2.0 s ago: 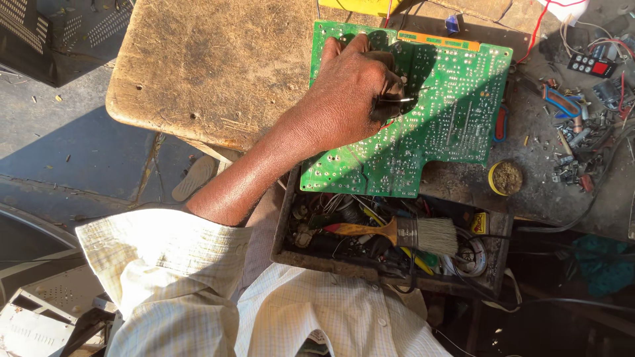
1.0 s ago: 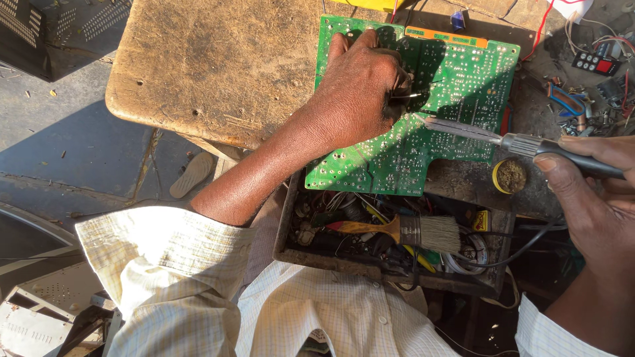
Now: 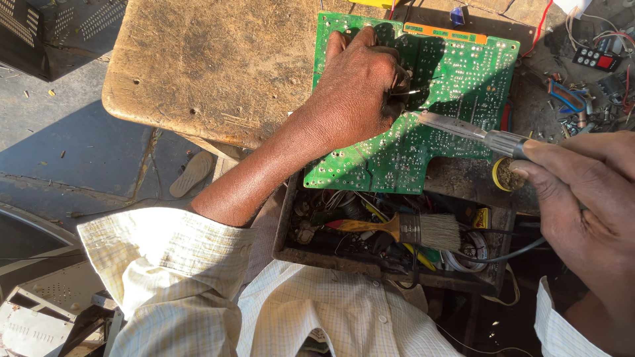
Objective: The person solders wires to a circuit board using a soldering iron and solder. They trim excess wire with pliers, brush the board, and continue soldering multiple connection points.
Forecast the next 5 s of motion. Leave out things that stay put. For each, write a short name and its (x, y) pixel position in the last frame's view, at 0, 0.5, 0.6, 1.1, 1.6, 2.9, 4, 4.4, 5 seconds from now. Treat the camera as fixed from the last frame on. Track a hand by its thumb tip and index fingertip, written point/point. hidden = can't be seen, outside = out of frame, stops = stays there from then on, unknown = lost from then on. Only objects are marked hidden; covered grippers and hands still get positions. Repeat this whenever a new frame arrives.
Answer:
soldering iron: (506, 143) (500, 143) (501, 144) (503, 146) (503, 149) (583, 191) (560, 186) (534, 177) (538, 176)
bundle of red, white and black wires: (402, 99) (401, 98) (401, 98) (400, 98) (398, 98) (385, 113) stops
left hand: (381, 115)/(389, 98) (382, 115)/(392, 94) (383, 117)/(390, 94) (381, 114)/(386, 93) (380, 117)/(389, 90) (393, 96)/(407, 79) (389, 114)/(401, 113) (380, 102)/(398, 109) (388, 105)/(402, 108)
right hand: (527, 170)/(532, 150) (517, 169)/(515, 147) (520, 170)/(519, 149) (513, 168)/(523, 149) (516, 171)/(530, 157) (618, 250)/(601, 245) (591, 227)/(595, 218) (564, 209)/(578, 204) (566, 211)/(580, 204)

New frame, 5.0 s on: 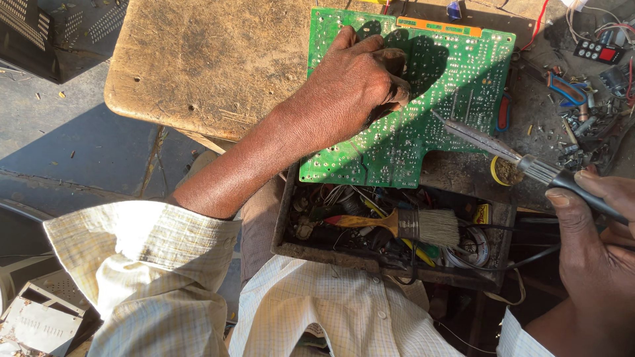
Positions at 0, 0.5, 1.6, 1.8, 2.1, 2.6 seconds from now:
soldering iron: (536, 169) (519, 165) (497, 153) (487, 153) (478, 158) (477, 162)
right hand: (564, 204)/(579, 197) (548, 196)/(566, 183) (518, 172)/(534, 160) (502, 181)/(517, 157) (489, 198)/(501, 166) (487, 205)/(494, 171)

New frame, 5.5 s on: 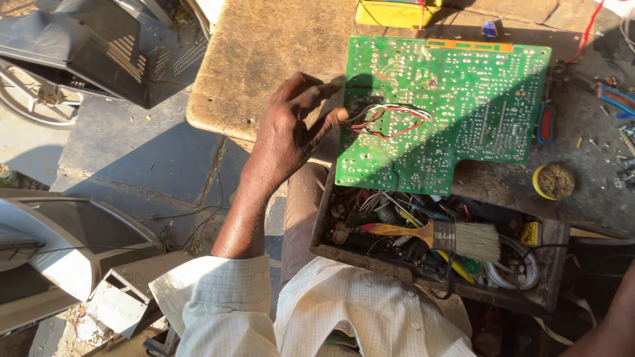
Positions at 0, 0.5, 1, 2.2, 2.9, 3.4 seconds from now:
bundle of red, white and black wires: (387, 119) (389, 112) (420, 120) (442, 120) (419, 114) (413, 112)
left hand: (346, 117)/(338, 83) (342, 107)/(339, 85) (433, 108)/(428, 69) (444, 124)/(449, 111) (410, 108)/(422, 96) (413, 112)/(418, 102)

